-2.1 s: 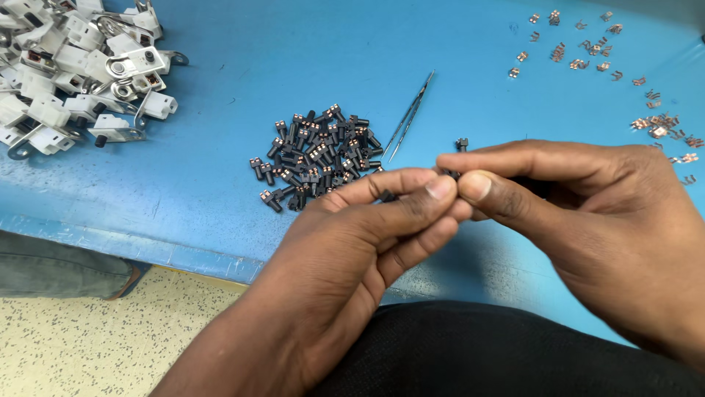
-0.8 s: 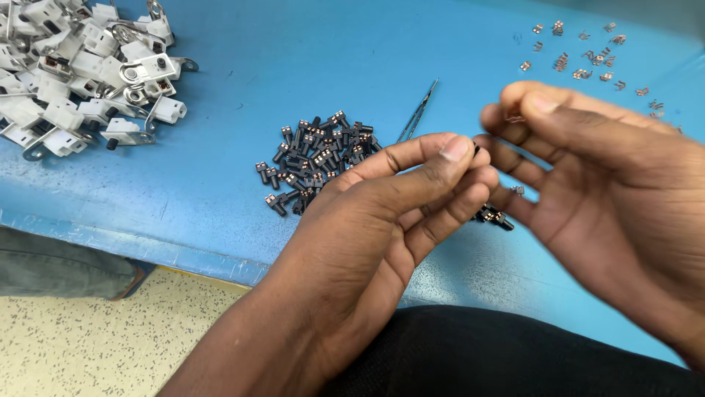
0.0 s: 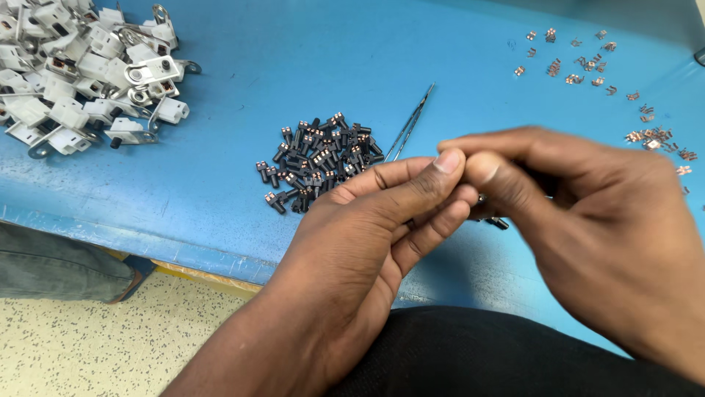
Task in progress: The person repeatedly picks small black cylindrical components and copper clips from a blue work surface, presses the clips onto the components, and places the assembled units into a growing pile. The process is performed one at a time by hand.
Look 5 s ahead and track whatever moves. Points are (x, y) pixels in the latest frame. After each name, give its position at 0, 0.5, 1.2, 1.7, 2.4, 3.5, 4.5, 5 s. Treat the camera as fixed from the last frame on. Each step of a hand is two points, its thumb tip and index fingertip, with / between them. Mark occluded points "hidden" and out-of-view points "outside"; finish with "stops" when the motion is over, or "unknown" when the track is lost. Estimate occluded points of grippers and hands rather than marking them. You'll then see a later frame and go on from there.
black cylindrical component: hidden hidden (473, 161) (501, 197) (482, 190) hidden hidden hidden
copper clip: (520, 71) (520, 71) (520, 135) (521, 202) (495, 197) hidden hidden hidden
small bunch of black components with clips: (493, 221) (493, 221) (493, 221) hidden hidden (481, 217) (420, 198) (420, 198)
left hand: (442, 160)/(460, 172) (402, 176)/(412, 176) (457, 168)/(468, 171) (480, 211)/(489, 203) (468, 203)/(477, 197) (383, 225)/(392, 231) (423, 13)/(414, 21) unknown
right hand: (484, 170)/(456, 158) (515, 141)/(517, 153) (548, 152)/(512, 167) (541, 179)/(501, 199) (515, 170)/(467, 180) (490, 174)/(481, 168) (515, 176)/(517, 146) (508, 184)/(504, 171)

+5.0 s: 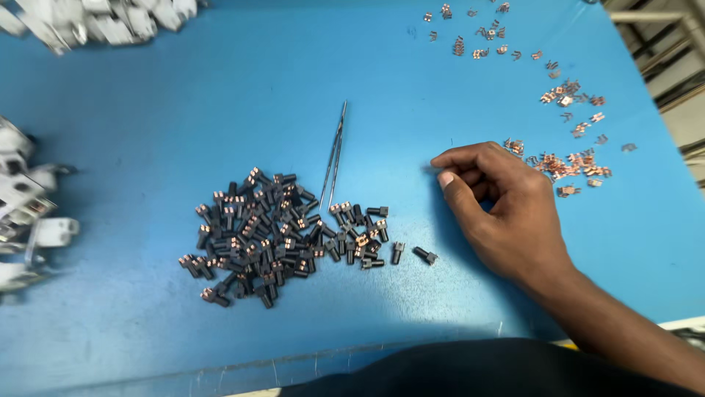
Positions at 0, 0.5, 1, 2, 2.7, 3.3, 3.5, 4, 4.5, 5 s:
handful of black components: hidden hidden (370, 303) (467, 285) (423, 265) (461, 254) (459, 249) (465, 277) (441, 274) (456, 272)
black cylindrical component: hidden hidden hidden hidden hidden hidden hidden hidden (469, 189) (487, 181)
copper clip: hidden hidden hidden hidden hidden hidden hidden (501, 153) (500, 166) (499, 180)
right hand: (444, 180)/(437, 166) (444, 169)/(436, 164) (593, 206)/(553, 200) (561, 165)/(528, 165) (557, 150)/(538, 139) (494, 112)/(477, 95) (498, 208)/(470, 188) (519, 215)/(513, 197) (470, 137)/(472, 127) (526, 164)/(491, 165)

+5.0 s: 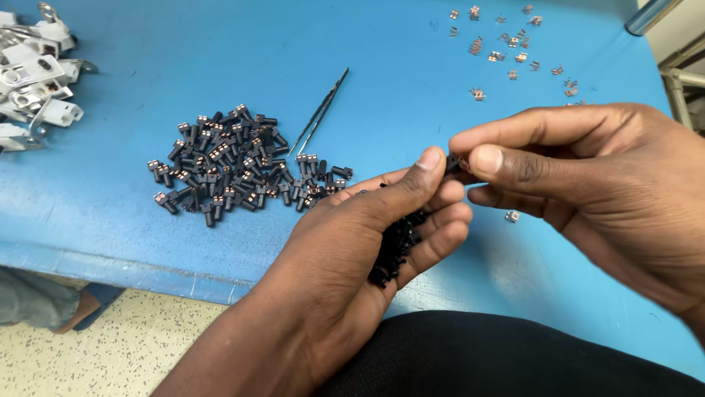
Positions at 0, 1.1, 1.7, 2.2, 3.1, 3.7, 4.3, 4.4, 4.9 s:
handful of black components: (397, 245) (376, 242) (384, 233) (387, 241) (383, 235) (379, 231) (393, 233) (394, 229) (385, 241)
black cylindrical component: hidden hidden (433, 155) (443, 169) (442, 191) stops
copper clip: hidden hidden (457, 134) (449, 167) hidden hidden hidden hidden hidden
black cylindrical component: hidden hidden hidden hidden hidden (419, 167) (453, 121) (453, 116) (441, 141)
copper clip: hidden hidden hidden hidden (473, 160) (452, 147) (465, 120) (464, 114) (448, 140)
left hand: (429, 160)/(452, 187) (385, 175)/(410, 192) (408, 136)/(433, 173) (418, 143)/(442, 180) (377, 174)/(409, 181) (400, 133)/(415, 158) (419, 130)/(444, 129) (423, 127)/(446, 124) (415, 144)/(439, 143)
right hand: (496, 156)/(466, 154) (474, 167)/(476, 159) (481, 120)/(448, 147) (457, 137)/(437, 180) (476, 168)/(478, 158) (479, 129)/(461, 152) (485, 97)/(454, 136) (489, 98)/(454, 132) (472, 124)/(444, 132)

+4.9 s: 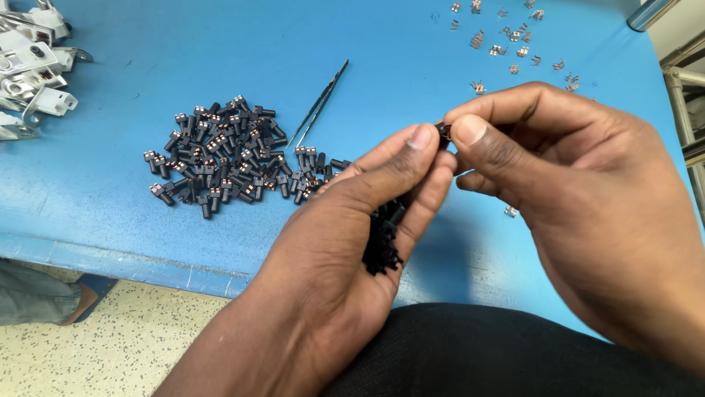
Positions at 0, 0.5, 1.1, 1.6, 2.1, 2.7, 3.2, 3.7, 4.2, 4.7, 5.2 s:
handful of black components: (383, 235) (393, 247) (362, 231) (382, 226) (379, 210) (383, 217) (386, 218) (387, 224) (387, 246) (384, 241) (374, 231)
black cylindrical component: hidden hidden hidden hidden hidden hidden (417, 171) (434, 163) (454, 209) (449, 202) (449, 162)
copper clip: hidden hidden hidden hidden (455, 165) (462, 167) (459, 154) (448, 162) (463, 212) (456, 205) hidden
left hand: (415, 136)/(439, 136) (424, 156)/(448, 158) (358, 176)/(379, 182) (378, 166)/(410, 173) (386, 143)/(407, 155) (385, 155)/(406, 165) (391, 155)/(415, 167) (416, 144)/(438, 173) (442, 184)/(453, 215) (438, 176)/(450, 206) (401, 166)/(419, 175)
right hand: (473, 116)/(444, 124) (464, 164)/(445, 138) (472, 184)/(476, 175) (493, 157)/(507, 152) (476, 163)/(467, 164) (473, 171)/(460, 168) (483, 153)/(463, 151) (479, 162)/(469, 148) (490, 195)/(484, 190) (480, 193)/(471, 186) (458, 159)/(446, 152)

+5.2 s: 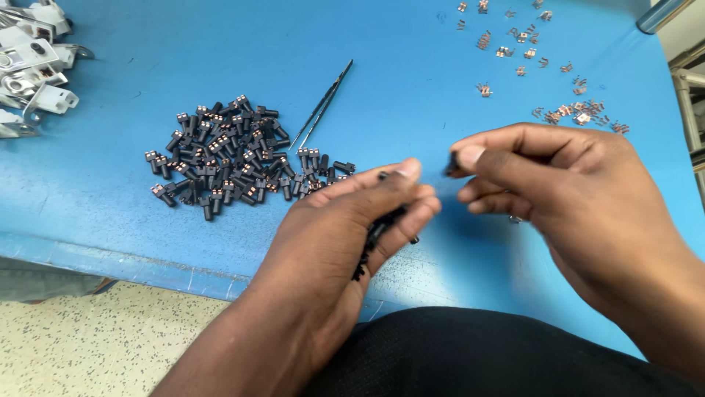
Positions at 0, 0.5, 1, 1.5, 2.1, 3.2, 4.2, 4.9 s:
handful of black components: (377, 235) (359, 216) (371, 210) (360, 215) (383, 213) (390, 221) (370, 189) (369, 214)
black cylindrical component: hidden hidden (398, 164) (396, 156) (431, 127) (444, 125) hidden (431, 181)
copper clip: (485, 89) (490, 89) (494, 89) (476, 99) (443, 116) (450, 122) hidden hidden
left hand: (406, 169)/(423, 178) (356, 155)/(379, 168) (387, 139)/(406, 166) (384, 135)/(398, 163) (402, 100)/(437, 136) (416, 104)/(443, 149) (349, 115)/(396, 132) (397, 141)/(405, 165)
right hand: (464, 163)/(451, 155) (483, 93)/(498, 90) (512, 93)/(518, 85) (456, 114)/(464, 110) (475, 114)/(446, 117) (470, 108)/(433, 124) (398, 72)/(412, 59) (443, 147)/(443, 130)

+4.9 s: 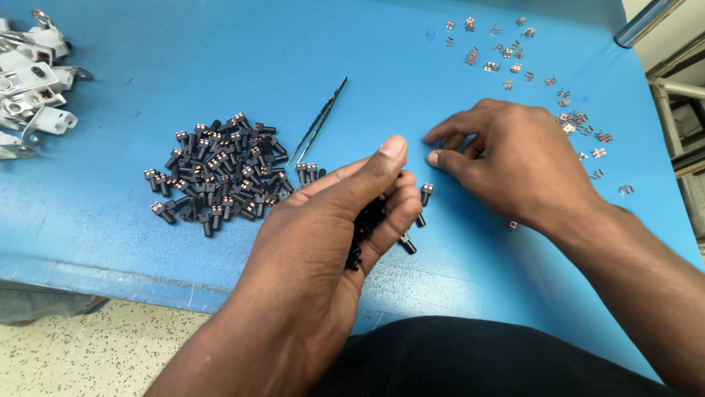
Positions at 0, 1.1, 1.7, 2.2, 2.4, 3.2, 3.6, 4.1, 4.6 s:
handful of black components: (367, 226) (391, 245) (382, 242) (391, 234) (388, 231) (370, 235) (366, 233) (361, 222) (370, 225)
black cylindrical component: hidden (448, 167) (430, 159) (441, 140) (434, 139) (448, 170) (414, 166) stops
copper clip: hidden (450, 151) (449, 139) (447, 129) (439, 131) (448, 163) hidden hidden hidden
copper clip: hidden hidden hidden hidden hidden hidden hidden (490, 152) (436, 146)
left hand: (393, 156)/(401, 177) (414, 147)/(450, 170) (400, 144)/(433, 159) (411, 131)/(449, 144) (406, 128)/(444, 144) (351, 169)/(382, 194) (343, 182)/(374, 202) (336, 164)/(375, 184) (359, 146)/(395, 175)
right hand: (436, 158)/(436, 142) (467, 129)/(425, 156) (437, 119)/(403, 145) (466, 118)/(437, 146) (461, 112)/(426, 149) (470, 174)/(469, 161) (578, 209)/(536, 194) (498, 158)/(506, 134) (447, 162)/(451, 154)

